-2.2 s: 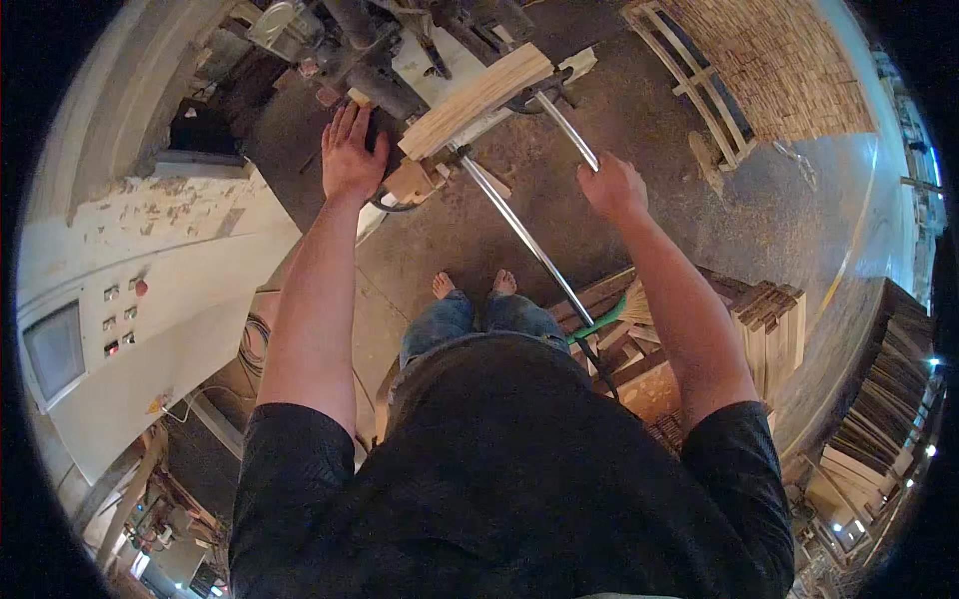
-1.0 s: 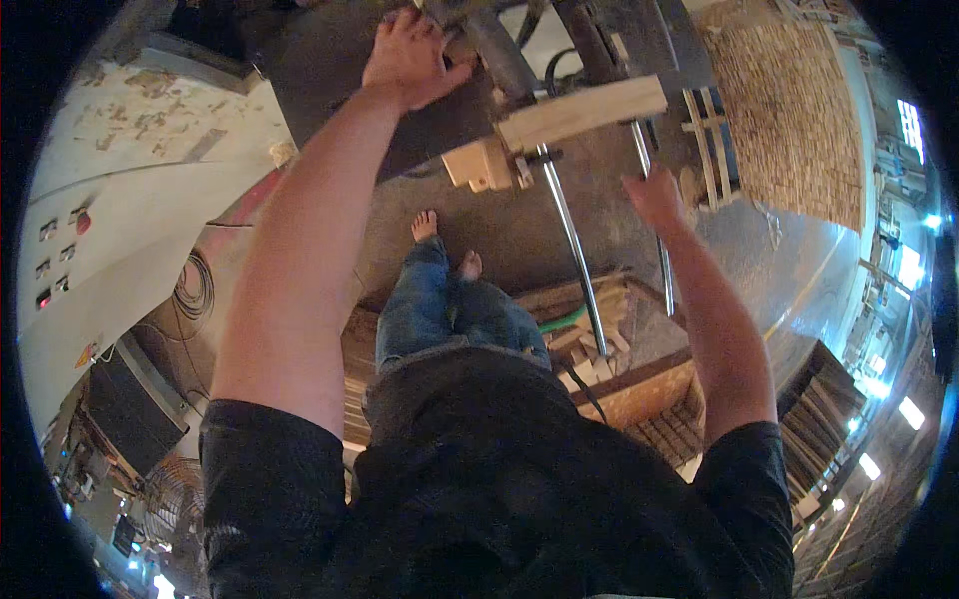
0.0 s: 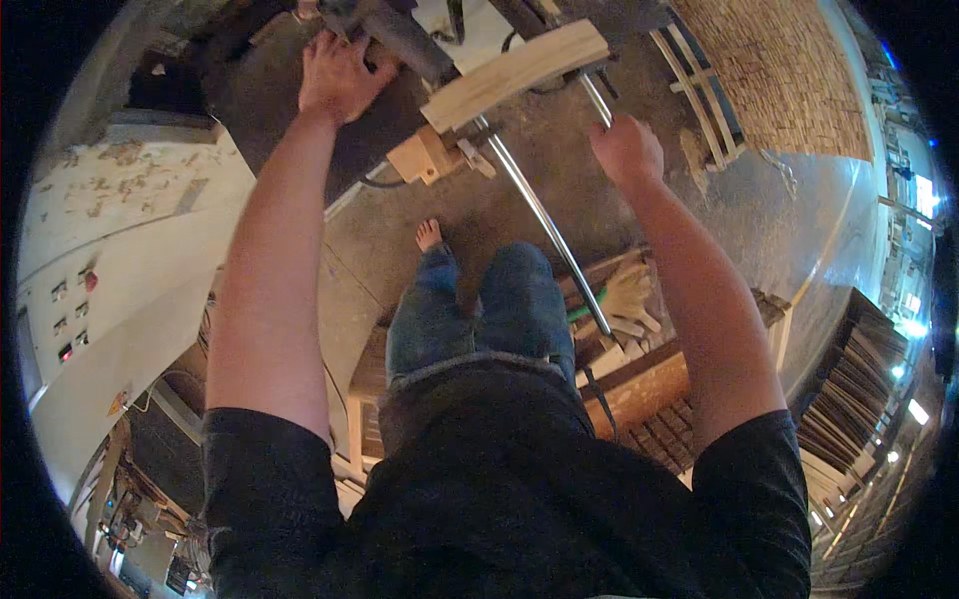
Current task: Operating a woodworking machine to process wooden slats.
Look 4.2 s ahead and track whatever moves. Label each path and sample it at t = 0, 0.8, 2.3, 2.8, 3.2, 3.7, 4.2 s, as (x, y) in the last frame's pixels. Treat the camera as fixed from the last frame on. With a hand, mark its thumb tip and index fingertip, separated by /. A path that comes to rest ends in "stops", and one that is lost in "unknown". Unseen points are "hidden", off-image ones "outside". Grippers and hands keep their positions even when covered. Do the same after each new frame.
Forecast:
light wooden slat: hidden (319, 84) (245, 153) stops
left hand: (395, 66)/(367, 36) (358, 144)/(341, 85) (359, 39)/(349, 34) (367, 44)/(356, 42) (375, 44)/(348, 38) (370, 52)/(351, 58) (359, 104)/(342, 95)

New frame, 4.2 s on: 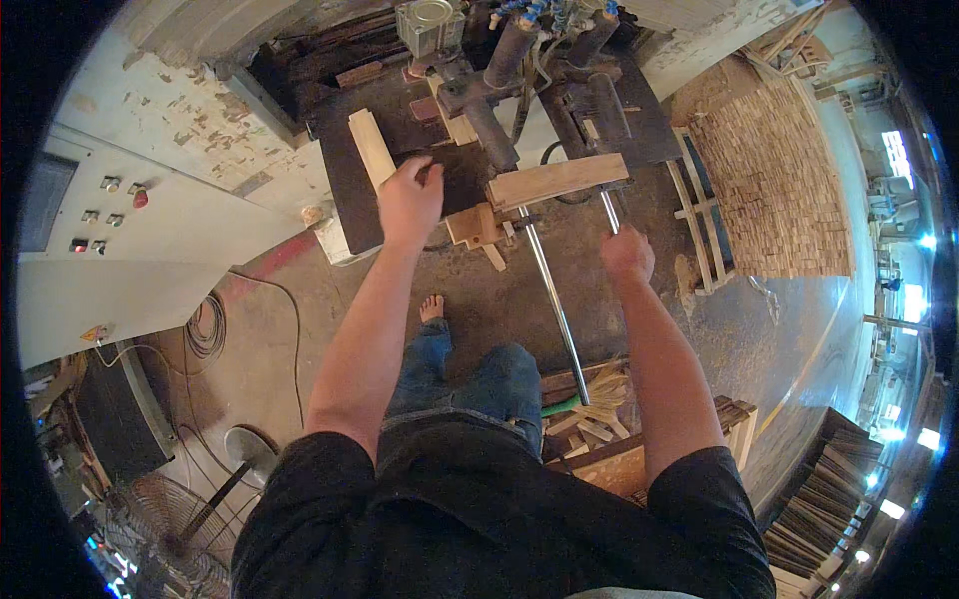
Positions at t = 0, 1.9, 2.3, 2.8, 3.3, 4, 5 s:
brown wooden slat: hidden (604, 233) (598, 233) (335, 135) (343, 118) (352, 114) (362, 110)
left hand: (437, 169)/(425, 156) (580, 248)/(579, 232) (571, 254)/(569, 234) (382, 158)/(375, 147) (374, 142)/(373, 146) (378, 141)/(376, 146) (383, 142)/(374, 148)

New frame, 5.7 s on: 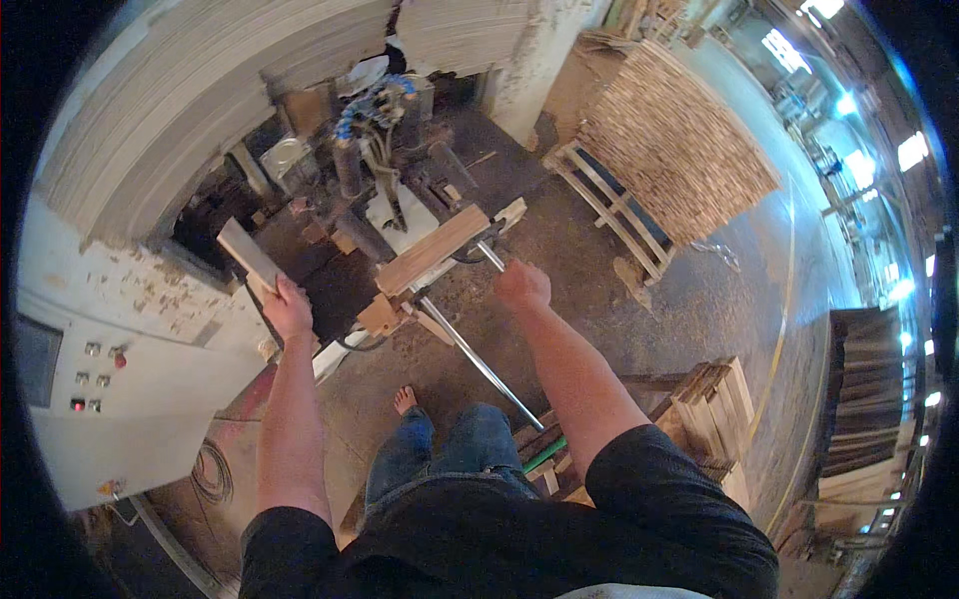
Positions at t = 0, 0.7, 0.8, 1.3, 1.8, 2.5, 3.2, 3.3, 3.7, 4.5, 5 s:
light wooden slat: (338, 235) (338, 235) (338, 235) (338, 235) (338, 235) (338, 235) (338, 235) (338, 235) (308, 242) (276, 297) (276, 297)
brown wooden slat: (252, 259) (248, 264) (247, 263) (250, 262) (314, 266) (493, 229) (494, 224) (499, 225) (506, 223) (355, 244) (300, 220)
left hand: (280, 274)/(287, 281) (270, 275)/(274, 265) (272, 273)/(270, 269) (274, 271)/(264, 268) (335, 276)/(330, 261) (495, 258)/(489, 251) (308, 261)/(309, 245) (320, 254)/(328, 233) (322, 262)/(334, 240) (378, 305)/(370, 288) (320, 230)/(315, 228)
right hand: (506, 277)/(513, 278) (501, 280)/(504, 283) (501, 276)/(504, 280) (503, 279)/(504, 281) (500, 279)/(501, 277) (479, 284)/(502, 256) (493, 279)/(511, 257) (495, 278)/(515, 257) (498, 277)/(518, 256) (395, 319)/(402, 291) (497, 284)/(524, 265)

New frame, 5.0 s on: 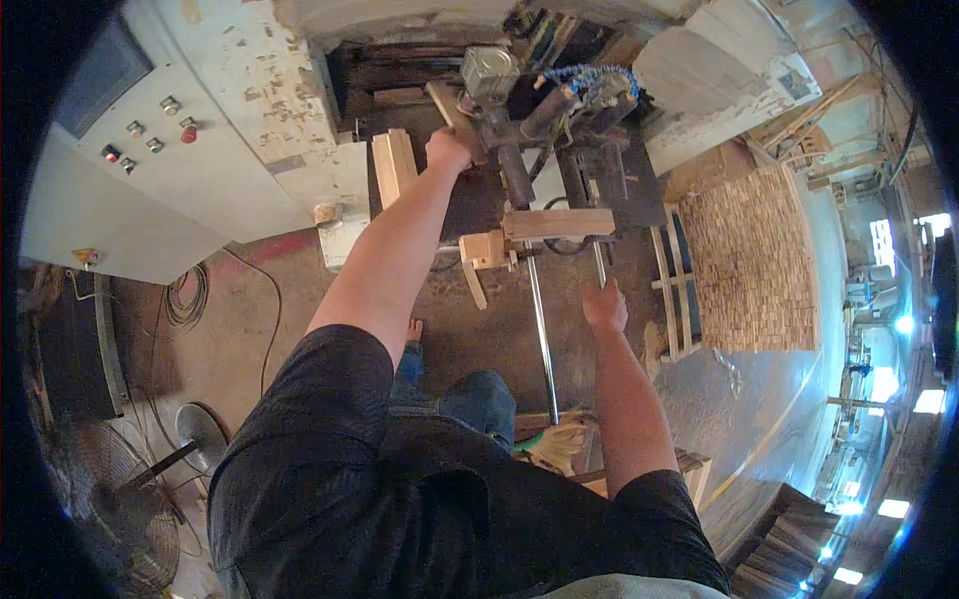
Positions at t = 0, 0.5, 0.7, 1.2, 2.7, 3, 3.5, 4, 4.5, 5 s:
light wooden slat: (385, 172) (385, 172) (385, 172) (385, 172) (415, 136) (397, 168) (391, 164) (589, 303) (585, 484) (500, 539)
light wooden slat: (403, 166) (403, 166) (403, 166) (403, 166) (428, 134) (408, 164) (403, 163) (592, 310) (578, 490) (499, 546)
brown wooden slat: (456, 123) (479, 156) stops
left hand: (467, 143)/(460, 138) (479, 160)/(475, 144) (478, 161)/(469, 149) (460, 170)/(442, 158) (417, 167)/(403, 165) (414, 182)/(397, 170) (414, 200)/(397, 201) (539, 341)/(543, 315) (512, 384)/(550, 390) (533, 387)/(551, 368)
right hand: (585, 284)/(610, 283) (585, 285)/(608, 286) (585, 284)/(608, 284) (586, 286)/(605, 288) (586, 284)/(605, 287) (589, 285)/(605, 288) (581, 288)/(598, 289) (544, 330)/(566, 317) (559, 453)/(557, 456) (464, 522)/(465, 531)

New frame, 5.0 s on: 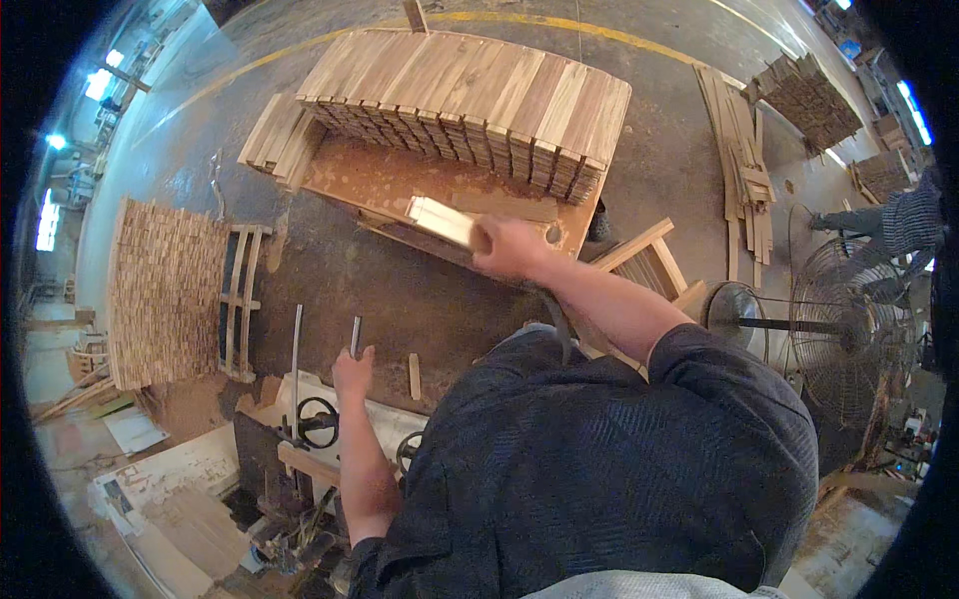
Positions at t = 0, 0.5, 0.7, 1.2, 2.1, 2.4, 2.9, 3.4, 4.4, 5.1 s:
light wooden slat: (447, 228) (490, 202) (501, 204) (478, 247) stops
light wooden slat: (451, 219) (492, 194) (502, 198) (472, 227) stops
left hand: (372, 349)/(353, 354) (369, 353)/(348, 358) (375, 356)/(345, 356) (386, 363)/(347, 362) (372, 498)/(360, 509) (373, 501)/(361, 512) (373, 502)/(370, 508) (372, 503)/(368, 511) (374, 503)/(365, 511) (379, 505)/(367, 508)
right hand: (477, 256)/(485, 233) (514, 222)/(513, 192) (525, 227)/(527, 195) (509, 320)/(486, 306) (367, 356)/(350, 345) (363, 344)/(365, 333) (382, 349)/(379, 332) (374, 349)/(374, 333) (369, 343)/(369, 333) (367, 346)/(367, 337)

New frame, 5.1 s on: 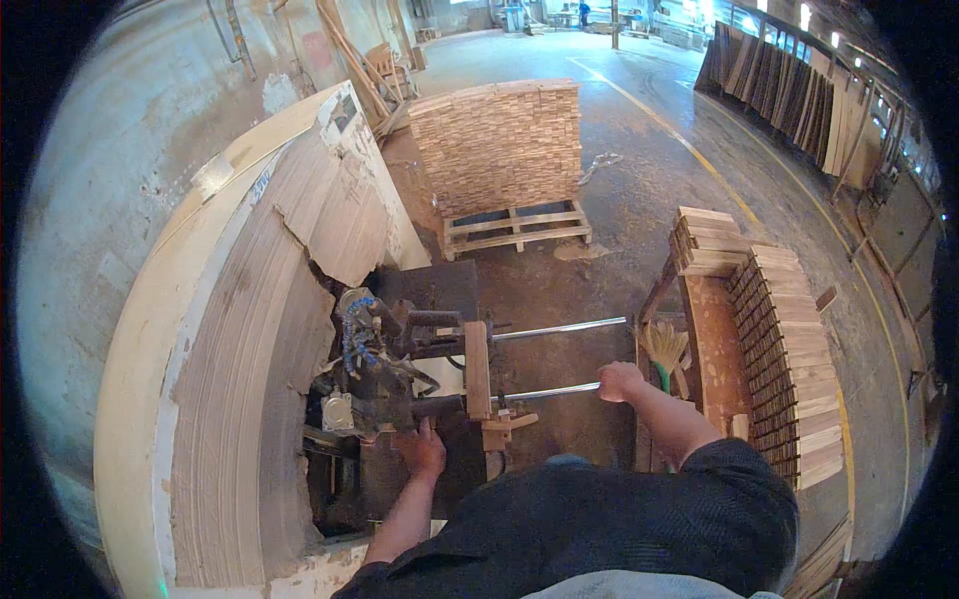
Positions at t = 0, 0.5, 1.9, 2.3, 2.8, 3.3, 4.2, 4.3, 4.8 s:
brown wooden slat: (393, 492) (393, 492) (393, 492) (393, 492) (393, 492) (393, 492) (494, 433) (522, 410) (716, 465)
brown wooden slat: hidden hidden (411, 392) (383, 456) (406, 428) (406, 424) hidden hidden hidden
left hand: (433, 433)/(422, 420) (431, 430)/(423, 416) (446, 430)/(429, 424) (389, 456)/(375, 460) (411, 425)/(400, 423) (417, 429)/(398, 425) (500, 461)/(484, 435) (522, 443)/(507, 417) (568, 411)/(569, 381)
right hand: (607, 389)/(609, 385) (605, 390)/(608, 385) (600, 389)/(609, 379) (602, 387)/(607, 376) (600, 389)/(611, 380) (601, 387)/(612, 378) (568, 399)/(572, 381) (556, 407)/(551, 392) (688, 452)/(696, 444)

